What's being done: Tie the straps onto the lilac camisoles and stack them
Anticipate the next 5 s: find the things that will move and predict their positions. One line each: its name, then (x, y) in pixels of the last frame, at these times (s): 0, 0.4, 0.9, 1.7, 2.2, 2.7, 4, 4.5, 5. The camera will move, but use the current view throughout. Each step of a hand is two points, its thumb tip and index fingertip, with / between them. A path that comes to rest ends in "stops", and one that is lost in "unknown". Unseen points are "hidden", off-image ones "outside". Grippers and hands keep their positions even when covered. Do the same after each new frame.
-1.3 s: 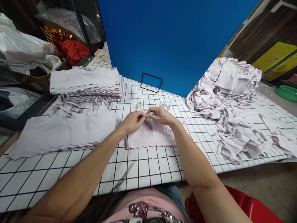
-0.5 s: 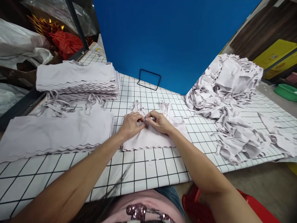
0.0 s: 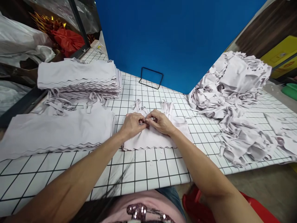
lilac camisole: hidden hidden hidden hidden (224, 130) (257, 198) (192, 185) (156, 156) (159, 150)
left hand: (146, 124)/(145, 125) (147, 123)/(145, 125) (148, 124)/(147, 125) (150, 125)/(151, 113) (149, 125)/(146, 111) (182, 161)/(180, 141) (174, 185)/(167, 173) (143, 133)/(137, 132) (149, 162)/(150, 164)
right hand: (147, 120)/(147, 121) (148, 121)/(148, 123) (151, 121)/(153, 125) (135, 100)/(139, 98) (194, 121)/(197, 121) (143, 180)/(145, 172) (218, 149)/(222, 154) unknown

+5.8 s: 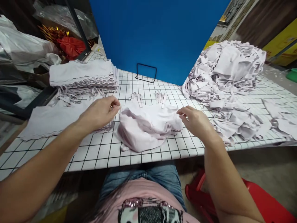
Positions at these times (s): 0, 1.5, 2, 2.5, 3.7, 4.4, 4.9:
lilac camisole: (146, 127) (141, 132) (131, 109) (127, 105) (142, 95) (144, 61) (146, 66)
left hand: (121, 107)/(119, 108) (151, 124)/(147, 124) (81, 60)/(86, 63) unknown
right hand: (182, 114)/(179, 115) (153, 127)/(151, 121) (187, 120)/(183, 119) (182, 118)/(179, 118) (154, 115)/(144, 100) (198, 63)/(201, 64) (186, 78)/(188, 74)

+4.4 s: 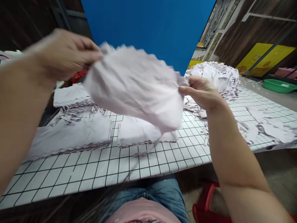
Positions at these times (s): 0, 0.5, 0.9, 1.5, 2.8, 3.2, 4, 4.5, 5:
lilac camisole: (138, 88) (141, 89) (148, 123) (147, 128) (144, 117) (146, 125) (147, 125) (147, 128) (147, 130)
left hand: (106, 66)/(107, 67) (115, 86)/(114, 85) (119, 128)/(122, 127) (126, 133)/(129, 130) (164, 126)/(165, 121) (164, 113)/(165, 118) (162, 113)/(161, 115) (160, 117)/(160, 119) (155, 123)/(153, 122)
right hand: (179, 88)/(182, 88) (174, 96)/(175, 93) (179, 130)/(177, 131) (173, 129)/(171, 126) (163, 96)/(162, 93) (167, 114)/(163, 113) (161, 114)/(164, 111) (160, 113)/(160, 109) (159, 116)/(160, 118)

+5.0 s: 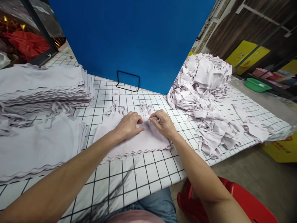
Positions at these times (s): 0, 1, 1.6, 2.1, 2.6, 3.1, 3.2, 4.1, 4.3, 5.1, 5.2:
lilac camisole: (134, 138) (133, 139) (134, 139) (131, 132) (135, 135) (134, 138) (134, 138) (130, 139) (130, 138) (127, 142) (129, 142)
left hand: (144, 127)/(142, 125) (143, 127)/(143, 129) (145, 127)/(143, 130) (150, 128)/(158, 126) (155, 142)/(160, 129) (133, 134)/(139, 123) (129, 133)/(134, 122) (127, 134)/(128, 125) (127, 134)/(129, 122) (126, 134)/(131, 126) (126, 134)/(128, 129)
right hand: (150, 119)/(151, 121) (144, 125)/(144, 126) (147, 124)/(147, 129) (147, 101)/(149, 102) (151, 107)/(151, 104) (136, 102)/(138, 105) (130, 99)/(130, 101) (121, 116)/(130, 120) (122, 122)/(130, 123) (119, 128)/(127, 134) (117, 125)/(127, 128)

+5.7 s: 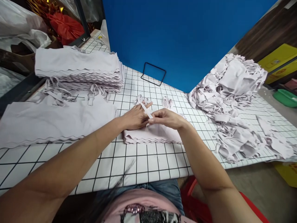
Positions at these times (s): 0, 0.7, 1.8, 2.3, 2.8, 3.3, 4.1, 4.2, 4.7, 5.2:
left hand: (152, 123)/(153, 118) (154, 117)/(155, 115) (144, 116)/(141, 115) (142, 114)/(142, 116) (145, 117)/(141, 118) (142, 118)/(139, 120) stops
right hand: (149, 121)/(155, 125) (153, 106)/(158, 111) (145, 111)/(145, 112) (145, 113)/(145, 113) (147, 113)/(145, 115) (143, 114)/(143, 115) (145, 115)/(146, 117) stops

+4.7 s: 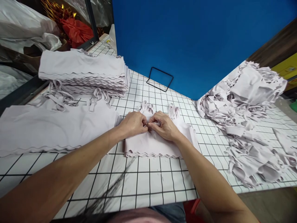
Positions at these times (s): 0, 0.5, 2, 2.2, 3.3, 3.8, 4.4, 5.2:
lilac camisole: (157, 141) (158, 141) (158, 140) (159, 141) (159, 140) (163, 138) (163, 136) (173, 156)
small stack of lilac camisoles: (157, 149) (157, 149) (157, 149) (157, 149) (157, 149) (157, 149) (157, 149) (172, 158)
left hand: (146, 127)/(144, 130) (146, 127)/(144, 130) (149, 129)/(146, 130) (148, 129)/(147, 130) (147, 128)/(148, 129) (147, 126)/(147, 119) (144, 129)/(141, 119) (140, 146)/(135, 139)
right hand: (150, 124)/(151, 126) (150, 124)/(151, 126) (155, 125)/(156, 128) (155, 128)/(155, 130) (157, 127)/(153, 130) (160, 105)/(158, 109) (183, 120)/(187, 120) unknown

